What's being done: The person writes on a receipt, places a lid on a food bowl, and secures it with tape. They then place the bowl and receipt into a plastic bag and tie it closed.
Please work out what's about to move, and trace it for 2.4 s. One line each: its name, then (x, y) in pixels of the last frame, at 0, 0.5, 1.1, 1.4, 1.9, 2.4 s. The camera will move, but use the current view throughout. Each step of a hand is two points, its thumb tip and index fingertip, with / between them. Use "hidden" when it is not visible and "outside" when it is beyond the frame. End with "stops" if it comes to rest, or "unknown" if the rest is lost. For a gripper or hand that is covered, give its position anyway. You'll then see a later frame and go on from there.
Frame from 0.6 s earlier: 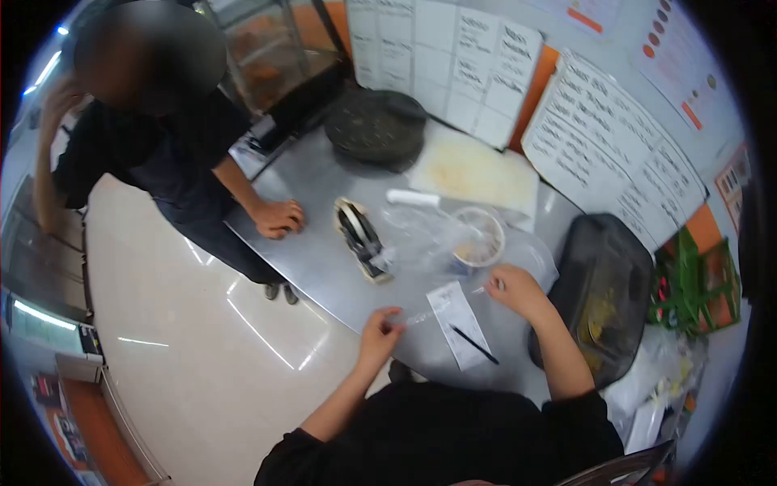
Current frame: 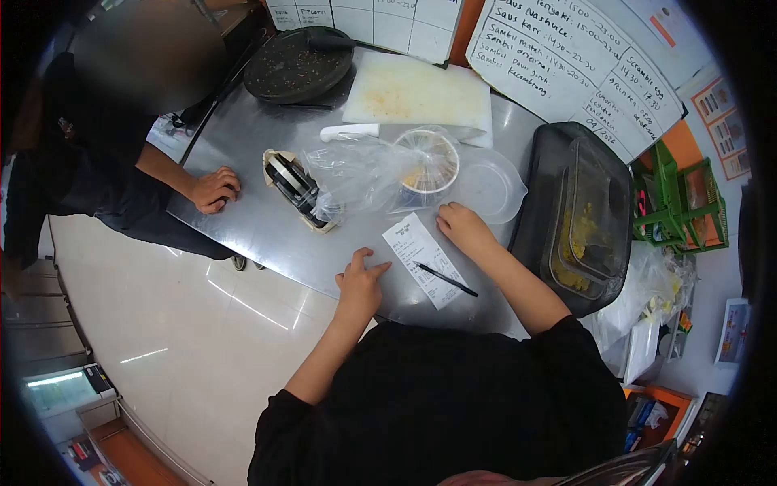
white paper receipt: (425, 260) (454, 195) (450, 161) (448, 171) stops
black pen: (446, 279) (446, 279) hidden hidden hidden (448, 263)
strip of clear tape: (410, 239) (448, 193) (429, 153) (426, 163) hidden hidden
left hand: (369, 282)/(385, 264) (394, 239)/(405, 216) (403, 202)/(397, 188) (402, 204)/(392, 198) (396, 202)/(391, 193) (399, 223)/(369, 186)
right hand: (441, 222)/(446, 218) (499, 174)/(501, 182) (458, 125)/(463, 132) (450, 138)/(453, 139) (475, 195)/(474, 182) (460, 285)/(458, 276)

